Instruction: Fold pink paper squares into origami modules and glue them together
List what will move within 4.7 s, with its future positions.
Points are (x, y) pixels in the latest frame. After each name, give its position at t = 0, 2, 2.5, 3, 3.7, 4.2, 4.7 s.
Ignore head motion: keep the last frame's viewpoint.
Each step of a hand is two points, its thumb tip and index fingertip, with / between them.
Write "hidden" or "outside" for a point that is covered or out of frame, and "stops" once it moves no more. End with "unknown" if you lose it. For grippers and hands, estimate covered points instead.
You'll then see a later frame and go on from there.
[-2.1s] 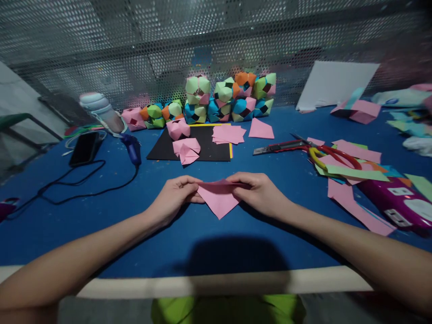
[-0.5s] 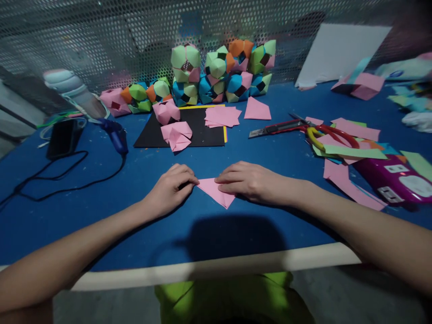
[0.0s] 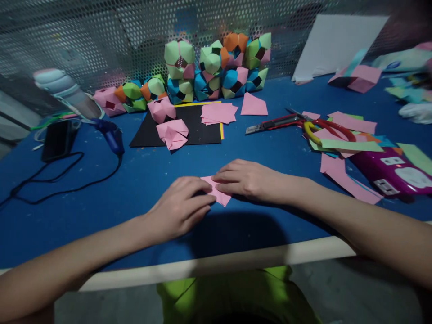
pink origami paper square: (219, 191) (219, 186) (216, 178) (211, 183) (224, 214) (228, 218) (229, 219)
left hand: (205, 205)/(216, 201) (221, 235)/(226, 209) (199, 194)/(204, 175) (188, 166)/(194, 171) (204, 178)/(204, 186) (202, 177)/(203, 189) (206, 181)/(204, 192)

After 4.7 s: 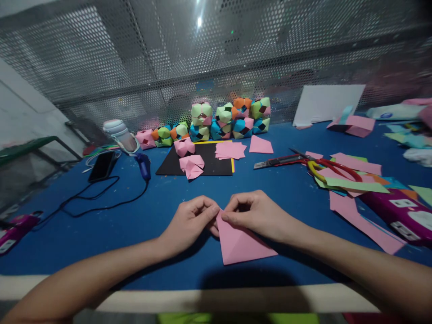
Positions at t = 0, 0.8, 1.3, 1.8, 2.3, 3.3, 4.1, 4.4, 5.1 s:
pink origami paper square: (240, 243) (243, 244) (244, 247) (216, 210) (218, 205) (222, 201) (226, 201) (225, 200) (218, 206)
left hand: (221, 206)/(219, 216) (224, 211)/(222, 219) (221, 209)/(220, 219) (202, 186)/(199, 194) (202, 188)/(200, 193) (217, 201)/(216, 195) (224, 222)/(219, 194) (218, 209)/(217, 192) (215, 203)/(216, 193)
right hand: (224, 217)/(227, 222) (226, 218)/(230, 223) (224, 217)/(229, 222) (228, 209)/(239, 216) (236, 202)/(252, 211) (229, 197)/(234, 205) (230, 194)/(238, 208) (233, 198)/(238, 209) (230, 206)/(229, 208)

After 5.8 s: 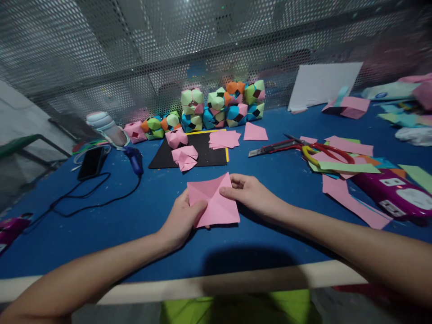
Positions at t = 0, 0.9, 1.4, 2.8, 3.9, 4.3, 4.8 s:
pink origami paper square: (213, 201) (218, 210) (219, 210) (218, 214) (214, 220) stops
left hand: (210, 201)/(209, 192) (205, 201)/(211, 199) (208, 200)/(212, 196) (214, 202)/(217, 205) (209, 203)/(207, 212) stops
right hand: (219, 190)/(219, 187) (221, 190)/(216, 190) (218, 190)/(214, 189) (221, 197)/(219, 204) (217, 204)/(218, 210) (220, 204)/(218, 209) (220, 206)/(216, 210)

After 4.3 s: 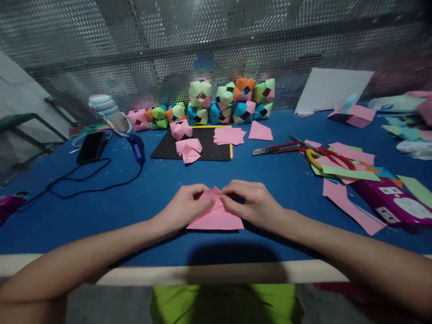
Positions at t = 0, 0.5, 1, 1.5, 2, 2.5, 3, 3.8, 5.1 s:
pink origami paper square: (215, 212) (216, 214) (219, 213) (215, 216) (213, 215) (217, 216) (219, 218) (219, 219) (217, 224)
right hand: (224, 197)/(222, 202) (224, 199)/(219, 202) (232, 207)/(220, 207) (227, 211)/(219, 211) (224, 210)/(213, 211) (220, 204)/(220, 209) (222, 203)/(222, 209) (223, 208)/(224, 212) (220, 206)/(220, 209)

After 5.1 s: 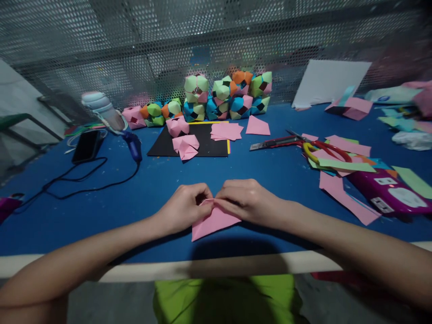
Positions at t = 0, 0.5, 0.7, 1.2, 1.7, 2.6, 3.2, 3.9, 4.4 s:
pink origami paper square: (214, 219) (214, 195) (215, 194) (224, 196) (224, 198) (225, 205) (229, 205) (234, 205) (234, 205)
left hand: (212, 203)/(210, 206) (206, 191)/(197, 190) (207, 190)/(199, 187) (217, 187)/(210, 185) (221, 188)/(209, 189) (218, 195)/(214, 191) (221, 193)/(219, 191) (222, 194)/(218, 197) (223, 191)/(219, 199)
right hand: (217, 201)/(218, 205) (221, 184)/(223, 190) (225, 180)/(224, 188) (230, 177)/(229, 182) (228, 185)/(220, 188) (224, 188)/(217, 189) (226, 187)/(222, 191) (227, 194)/(222, 192) (232, 189)/(230, 195)

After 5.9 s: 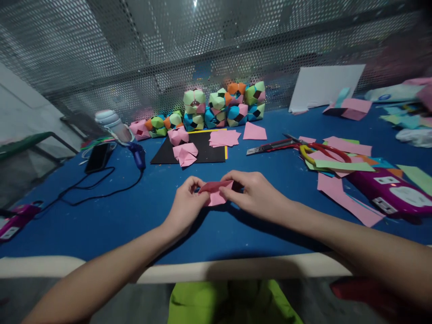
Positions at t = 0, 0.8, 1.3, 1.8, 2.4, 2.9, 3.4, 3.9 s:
pink origami paper square: (216, 193) (210, 197) (210, 199) (208, 196) (211, 200) (209, 200) (215, 198) (214, 198)
left hand: (208, 196)/(206, 191) (214, 195)/(212, 194) (215, 194)/(207, 197) (215, 192)/(211, 192) (216, 198)/(218, 200) (214, 194)/(213, 199) (211, 194)/(217, 195) (208, 185)/(213, 192)
right hand: (222, 188)/(220, 188) (219, 189)/(219, 194) (218, 190)/(211, 193) (220, 191)/(207, 190) (219, 189)/(212, 189) (219, 196)/(208, 194) (216, 189)/(210, 188) (216, 187)/(213, 190)

